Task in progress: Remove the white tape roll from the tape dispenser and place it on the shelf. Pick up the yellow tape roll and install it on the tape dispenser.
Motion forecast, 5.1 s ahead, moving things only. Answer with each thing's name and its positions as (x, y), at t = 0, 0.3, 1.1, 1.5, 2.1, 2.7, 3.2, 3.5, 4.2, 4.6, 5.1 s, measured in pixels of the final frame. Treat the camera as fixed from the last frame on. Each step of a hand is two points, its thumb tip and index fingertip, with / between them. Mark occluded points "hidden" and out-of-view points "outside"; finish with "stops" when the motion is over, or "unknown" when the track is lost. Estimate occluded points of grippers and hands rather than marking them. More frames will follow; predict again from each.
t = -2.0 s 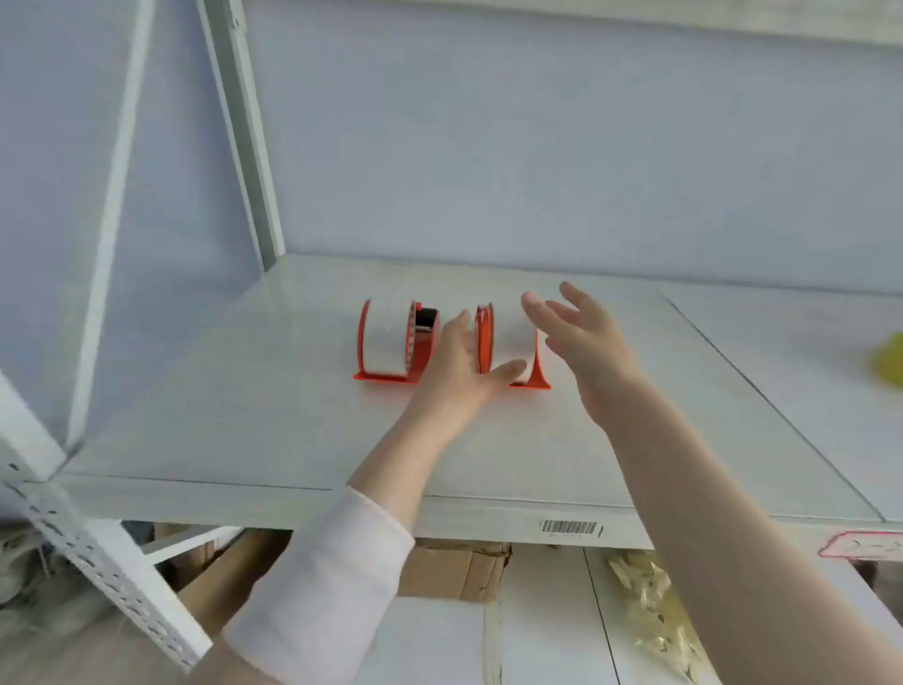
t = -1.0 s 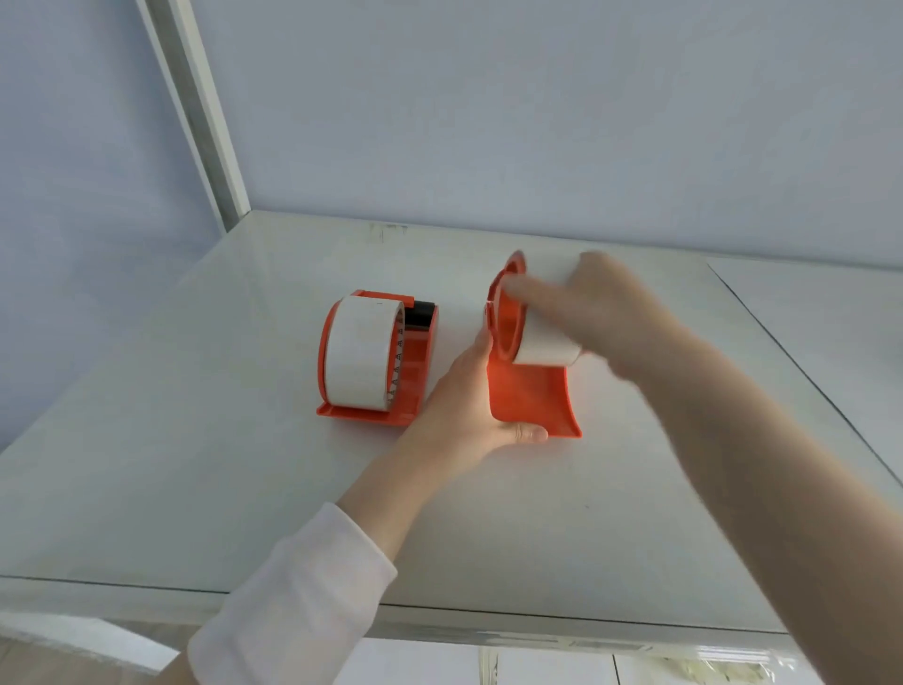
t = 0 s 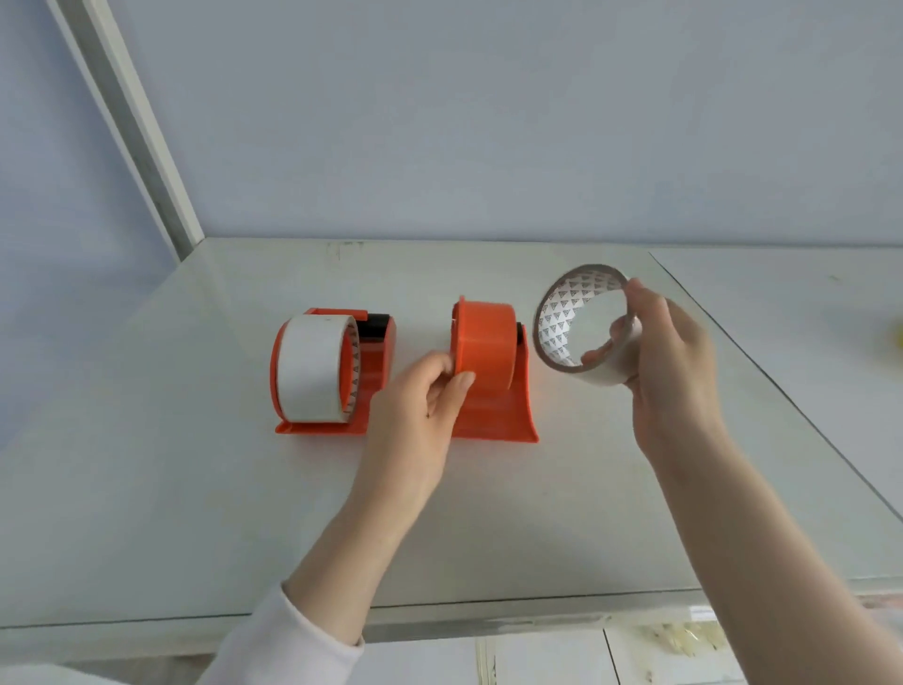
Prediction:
white tape roll: (588, 325) (625, 396) outside outside outside outside outside outside outside stops
orange tape dispenser: (491, 371) (490, 348) stops
left hand: (470, 368)/(465, 383) (476, 408)/(435, 351) outside outside outside outside outside outside outside outside outside
right hand: (622, 279)/(609, 298) (686, 362)/(650, 371) outside unknown

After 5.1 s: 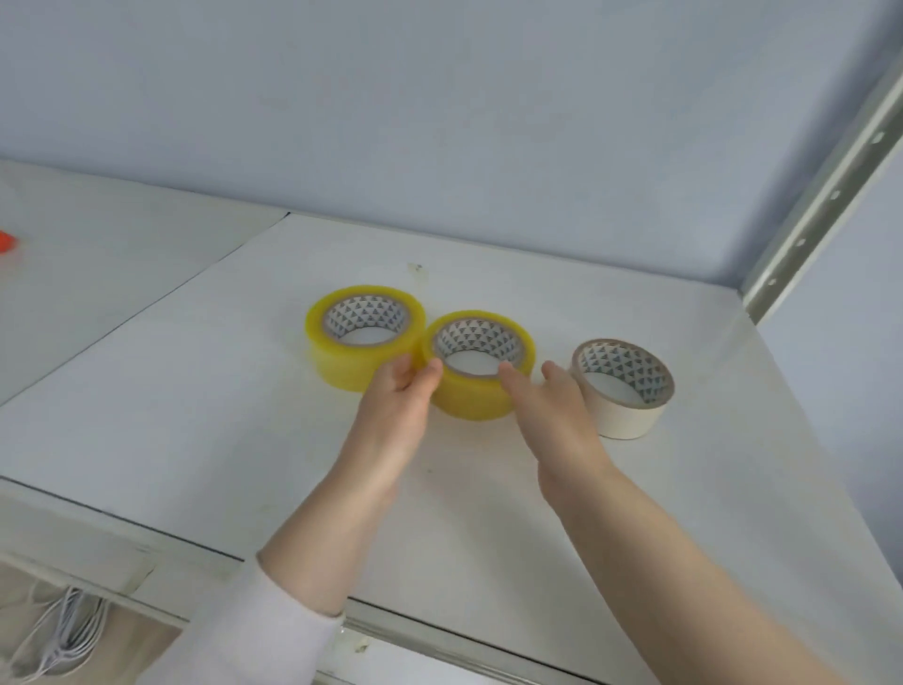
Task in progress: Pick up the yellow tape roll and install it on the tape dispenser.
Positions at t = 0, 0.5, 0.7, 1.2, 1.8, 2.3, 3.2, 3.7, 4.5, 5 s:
yellow tape roll: (477, 363) (486, 371) (421, 428) outside outside outside outside outside outside outside
left hand: (440, 357)/(449, 360) (436, 375)/(422, 366) (346, 430)/(338, 423) outside unknown
right hand: (503, 356)/(542, 356) (510, 381)/(538, 347) (450, 447)/(469, 385) outside outside outside outside outside outside outside

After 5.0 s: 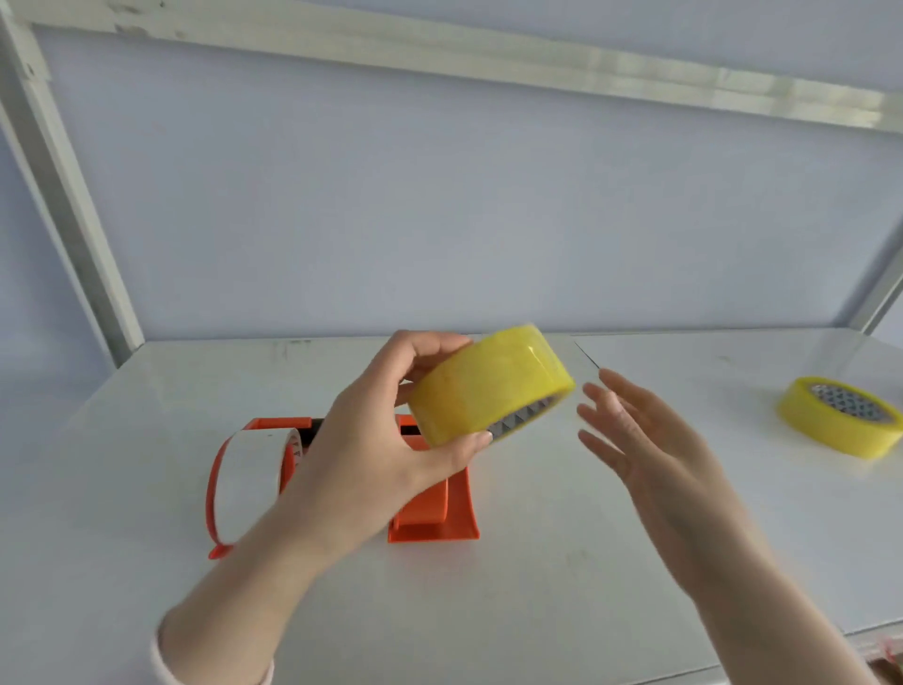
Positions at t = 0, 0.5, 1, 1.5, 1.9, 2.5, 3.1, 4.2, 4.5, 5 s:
yellow tape roll: (491, 387) (531, 408) (527, 429) (537, 432) (491, 446) (481, 461) (491, 429) (424, 489) (428, 481) (428, 480)
orange tape dispenser: (432, 491) (432, 491) (432, 491) (432, 491) (432, 476) (439, 469) (443, 471) (420, 486) stops
left hand: (500, 443)/(482, 352) (559, 476)/(497, 391) (487, 366)/(511, 422) (473, 413)/(491, 386) (415, 464)/(432, 480) (417, 426)/(415, 426) (404, 390)/(432, 409) (429, 478)/(447, 449) (435, 433)/(446, 431) (433, 438)/(443, 447)
right hand: (622, 423)/(583, 375) (545, 420)/(530, 391) (559, 360)/(513, 355) (540, 424)/(492, 421) (507, 418)/(460, 445) (502, 425)/(496, 479) (521, 378)/(497, 435) (433, 478)/(433, 425) (440, 438)/(453, 402) (425, 431)/(422, 421)

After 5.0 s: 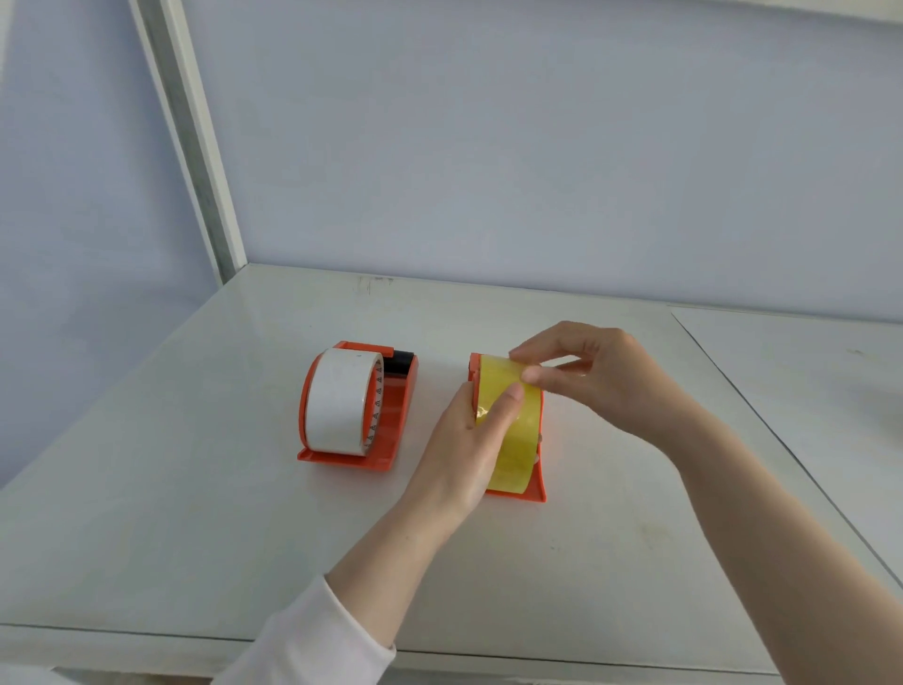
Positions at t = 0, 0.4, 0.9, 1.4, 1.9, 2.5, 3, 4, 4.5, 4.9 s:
yellow tape roll: (509, 422) (513, 427) (517, 425) (526, 441) (520, 438) (526, 440) (528, 443) (543, 451) (534, 449) (540, 458)
orange tape dispenser: (506, 428) (507, 428) (508, 425) (513, 420) (514, 429) (515, 437) (517, 438) (526, 439) (527, 441) (532, 444)
left hand: (520, 380)/(529, 392) (526, 392)/(534, 391) (536, 387)/(536, 386) (533, 410)/(555, 429) (531, 374)/(557, 409) (549, 374)/(568, 410) (551, 377)/(571, 403) (560, 406)/(575, 411) (555, 382)/(573, 404) (562, 402)/(575, 416)
right hand: (514, 372)/(510, 362) (521, 307)/(522, 332) (505, 357)/(511, 362) (535, 294)/(530, 310) (522, 332)/(517, 346) (532, 293)/(529, 302) (521, 339)/(512, 342) (607, 319)/(551, 324) (573, 367)/(574, 383) (575, 382)/(579, 383)

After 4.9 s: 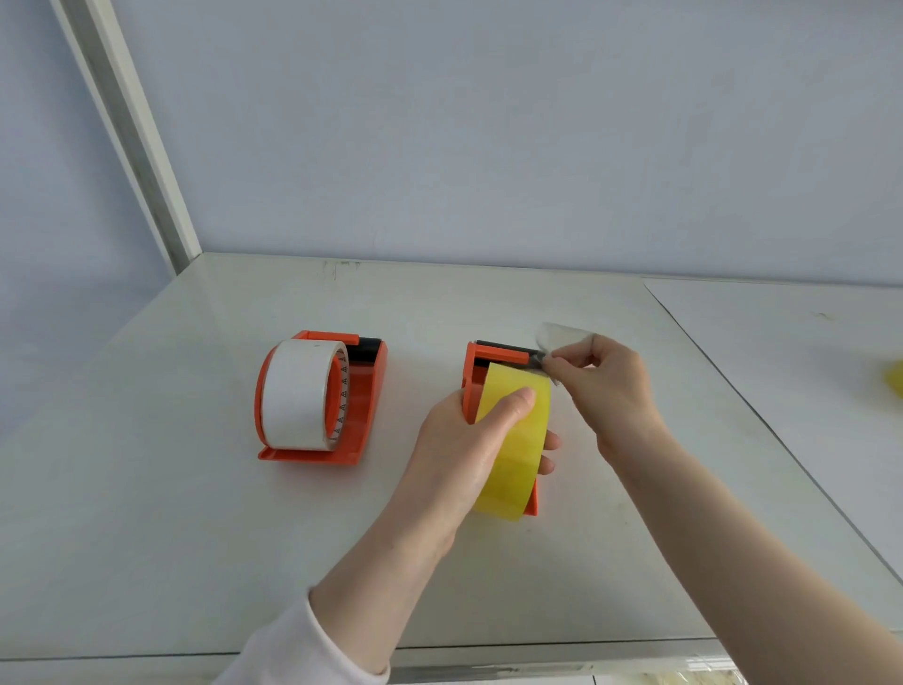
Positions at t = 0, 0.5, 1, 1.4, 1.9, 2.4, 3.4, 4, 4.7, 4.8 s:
yellow tape roll: (512, 441) (509, 444) (508, 442) (505, 445) (507, 443) (505, 446) (500, 420) (490, 418) (501, 415) (502, 403)
orange tape dispenser: (502, 428) (502, 426) (504, 426) (503, 423) (508, 426) (514, 424) (521, 387) (513, 385) (525, 375) (524, 362)
left hand: (531, 382)/(546, 396) (531, 391)/(546, 412) (529, 386)/(542, 409) (530, 398)/(545, 428) (533, 391)/(545, 419) (537, 397)/(547, 423) (534, 369)/(541, 395) (512, 363)/(532, 394) (523, 347)/(546, 380) (525, 338)/(546, 374)
right hand: (546, 361)/(551, 362) (515, 337)/(520, 336) (514, 343)/(515, 341) (506, 337)/(517, 336) (512, 346)/(530, 347) (505, 334)/(525, 340) (555, 312)/(555, 264) (574, 303)/(537, 269) (544, 257)/(543, 242) (546, 246)/(545, 232)

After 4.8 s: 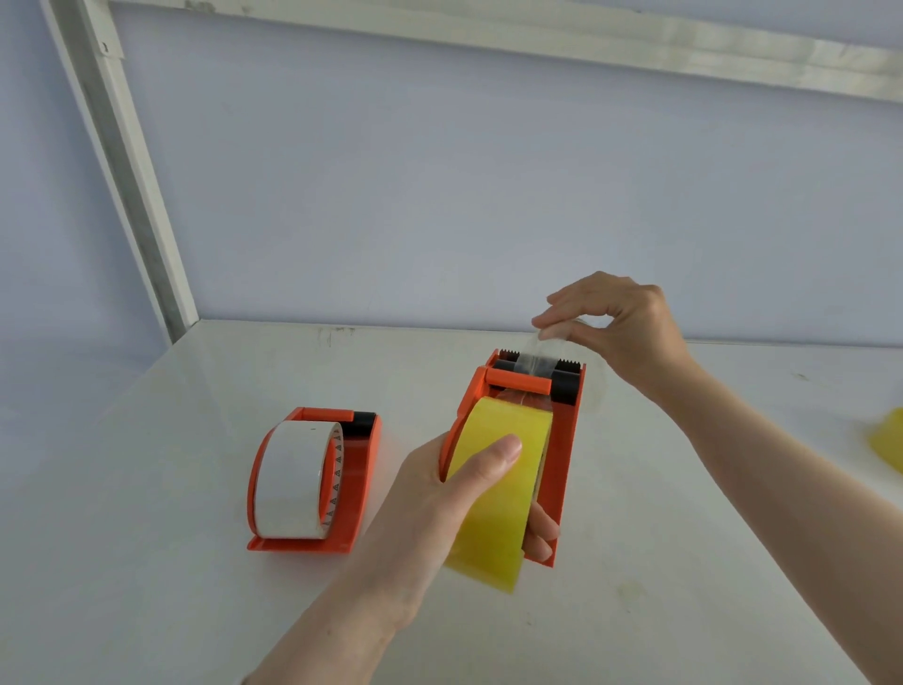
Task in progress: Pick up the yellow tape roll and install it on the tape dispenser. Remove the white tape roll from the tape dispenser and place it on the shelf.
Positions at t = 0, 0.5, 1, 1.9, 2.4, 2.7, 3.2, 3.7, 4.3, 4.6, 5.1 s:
white tape roll: (298, 479) (298, 479) (298, 479) (298, 479) (298, 479) (300, 476) (281, 447) (321, 445) (348, 553) outside hidden
yellow tape roll: (498, 491) (530, 472) (498, 368) (539, 520) (557, 520) stops
orange tape dispenser: (519, 456) (558, 435) (523, 369) (525, 516) (534, 492) stops
orange tape dispenser: (316, 482) (316, 482) (316, 482) (316, 482) (316, 482) (301, 477) (309, 509) (242, 506) (269, 539) (243, 584) hidden
left hand: (519, 437)/(541, 469) (580, 393)/(596, 444) (530, 281)/(551, 336) (562, 444)/(569, 497) (210, 474)/(204, 444) (305, 513)/(296, 440) (317, 612)/(295, 440) (243, 431)/(222, 463) (253, 542)/(249, 558) (199, 659)/(205, 556) outside
right hand: (536, 330)/(534, 317) (598, 267)/(580, 264) (516, 436)/(506, 422) (530, 662)/(495, 666) (303, 561)/(339, 517) (263, 465)/(323, 433) (279, 383)/(258, 428) (288, 385)/(311, 414) (354, 513)/(343, 505) outside unknown

